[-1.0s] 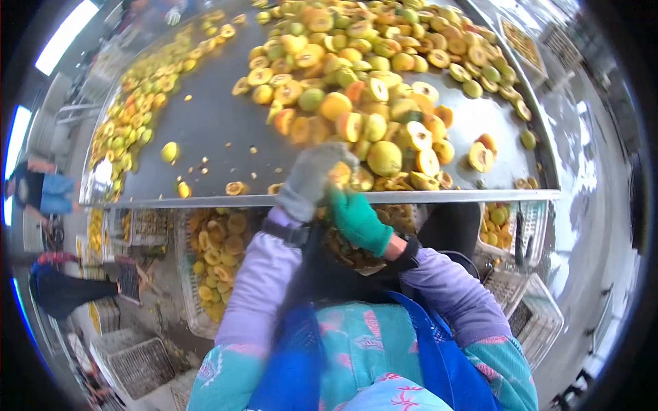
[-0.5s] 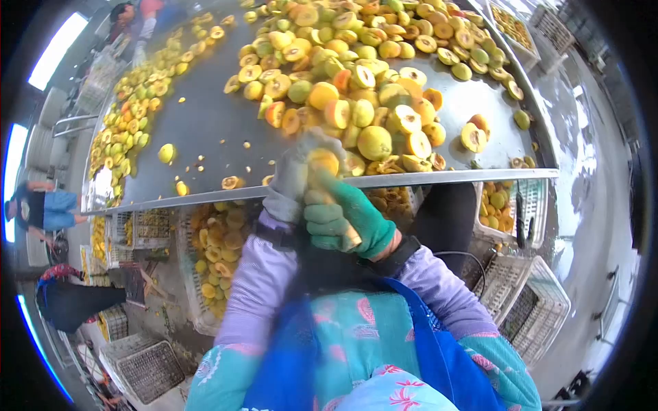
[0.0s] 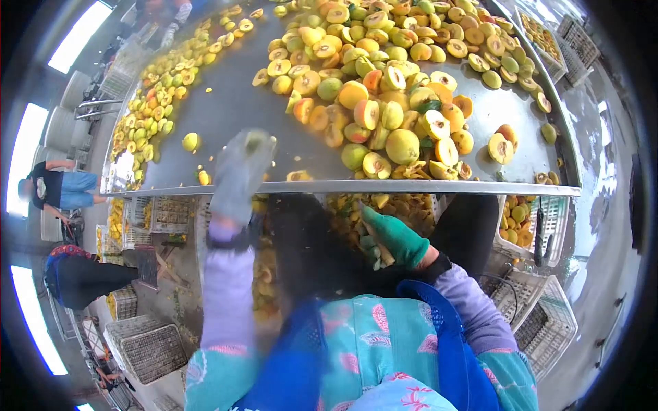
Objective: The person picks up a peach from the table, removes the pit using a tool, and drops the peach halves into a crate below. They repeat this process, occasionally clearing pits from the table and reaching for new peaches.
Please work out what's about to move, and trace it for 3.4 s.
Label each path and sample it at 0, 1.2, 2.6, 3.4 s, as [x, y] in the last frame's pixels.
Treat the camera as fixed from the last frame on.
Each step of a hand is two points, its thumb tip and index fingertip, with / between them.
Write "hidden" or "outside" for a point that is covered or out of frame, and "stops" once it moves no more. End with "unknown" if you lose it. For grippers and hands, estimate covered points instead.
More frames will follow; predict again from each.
wooden-handled pitting tool: [378, 245] [347, 240] hidden [386, 217]
yellow peach half: [303, 110] [303, 110] [335, 177] [256, 213]
left hand: [271, 145]/[265, 141] [332, 144]/[347, 157] [312, 148]/[341, 155] [262, 182]/[263, 183]
right hand: [366, 208]/[362, 233] [336, 187]/[326, 210] [332, 196]/[336, 185] [375, 185]/[374, 213]

